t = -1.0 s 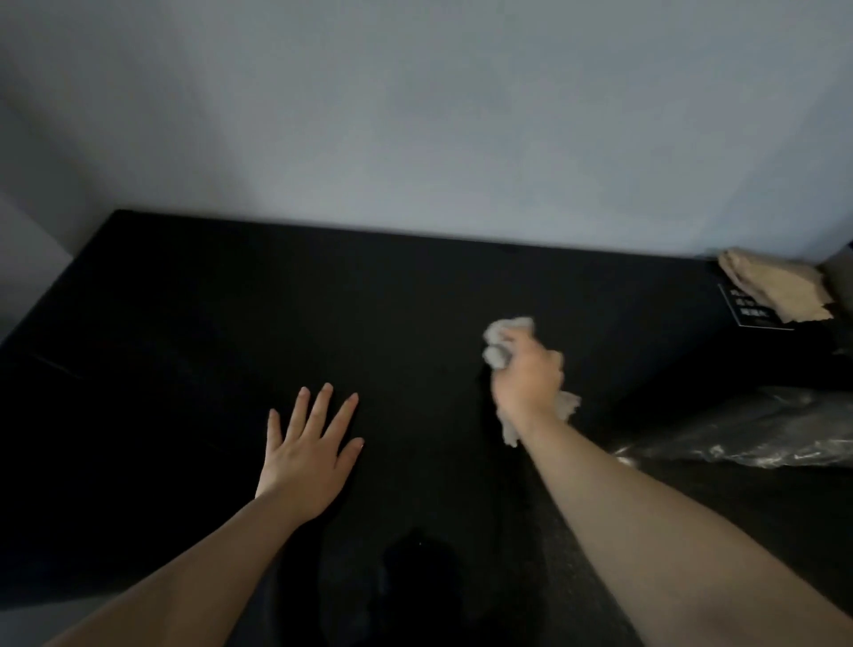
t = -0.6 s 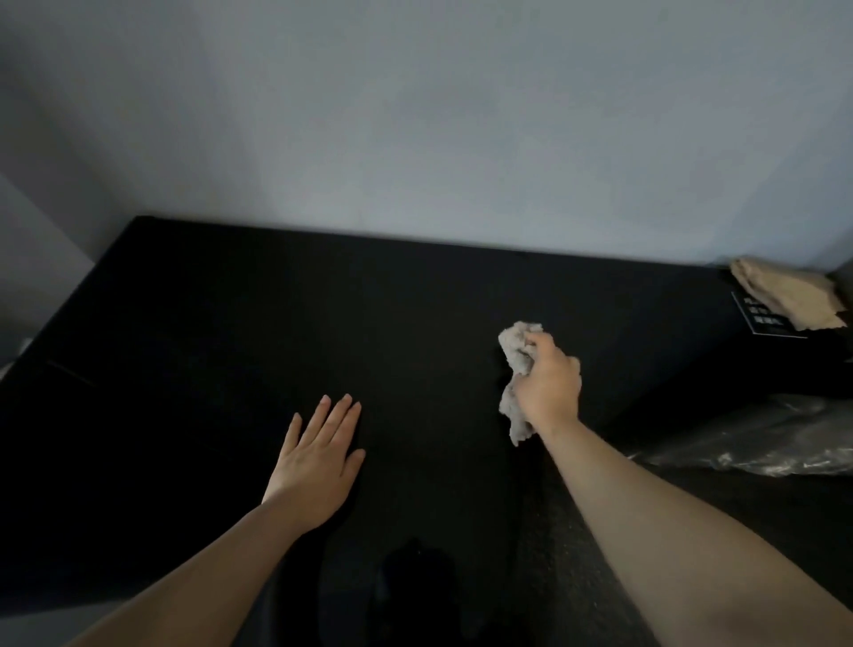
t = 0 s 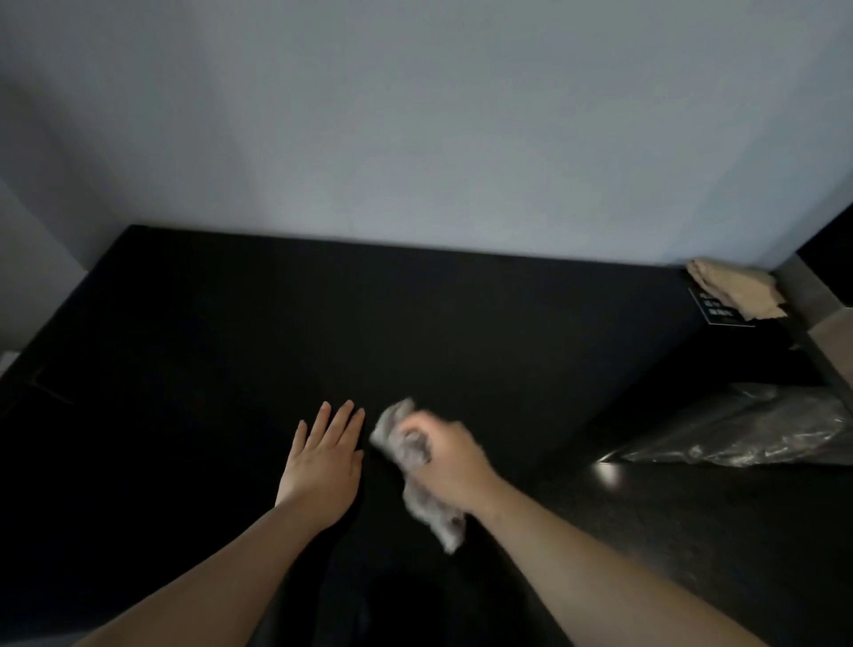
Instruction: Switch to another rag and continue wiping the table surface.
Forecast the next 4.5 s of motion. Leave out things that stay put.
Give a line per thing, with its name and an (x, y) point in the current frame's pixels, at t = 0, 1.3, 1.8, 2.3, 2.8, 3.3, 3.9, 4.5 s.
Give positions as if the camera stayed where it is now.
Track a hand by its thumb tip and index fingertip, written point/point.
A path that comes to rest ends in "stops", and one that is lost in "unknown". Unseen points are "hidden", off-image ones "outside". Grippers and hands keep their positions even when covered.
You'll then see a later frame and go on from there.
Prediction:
gray fluffy rag: (416, 470) outside outside outside (481, 585) outside outside outside
left hand: (357, 443)/(355, 395) outside outside outside/(460, 574) (480, 581)/(466, 518) outside outside outside
right hand: (409, 459)/(393, 431) outside outside outside/(549, 616) (506, 613)/(486, 540) outside outside outside

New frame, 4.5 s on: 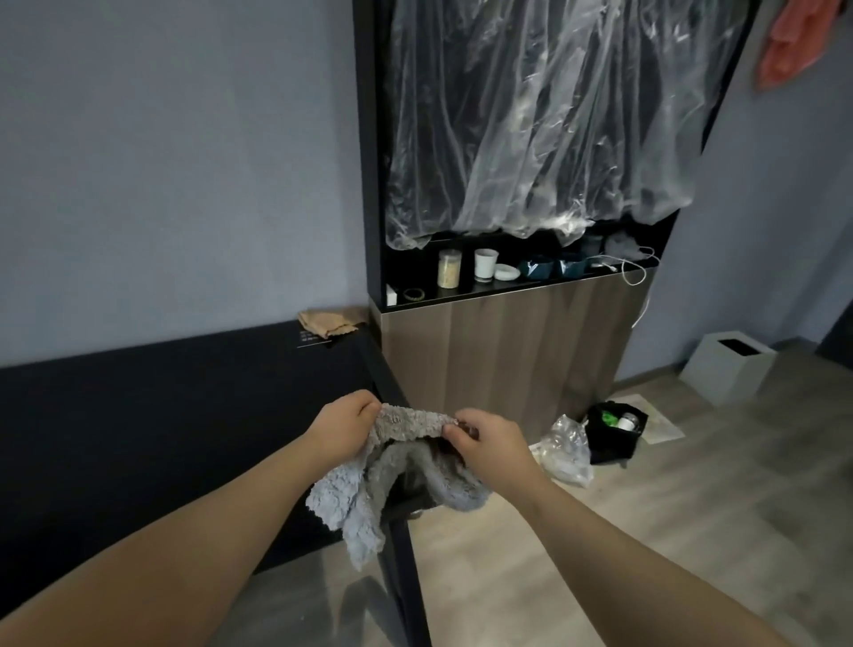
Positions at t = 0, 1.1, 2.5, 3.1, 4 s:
gray fluffy rag: (393, 463) (481, 290) (400, 286) (342, 306) (296, 326)
left hand: (376, 399)/(383, 413) (462, 252)/(466, 251) (383, 275)/(382, 269) (329, 293)/(334, 290) (281, 318)/(278, 318)
right hand: (443, 424)/(449, 439) (504, 254)/(475, 277) (412, 261)/(413, 251) (347, 289)/(348, 284) (319, 326)/(314, 316)

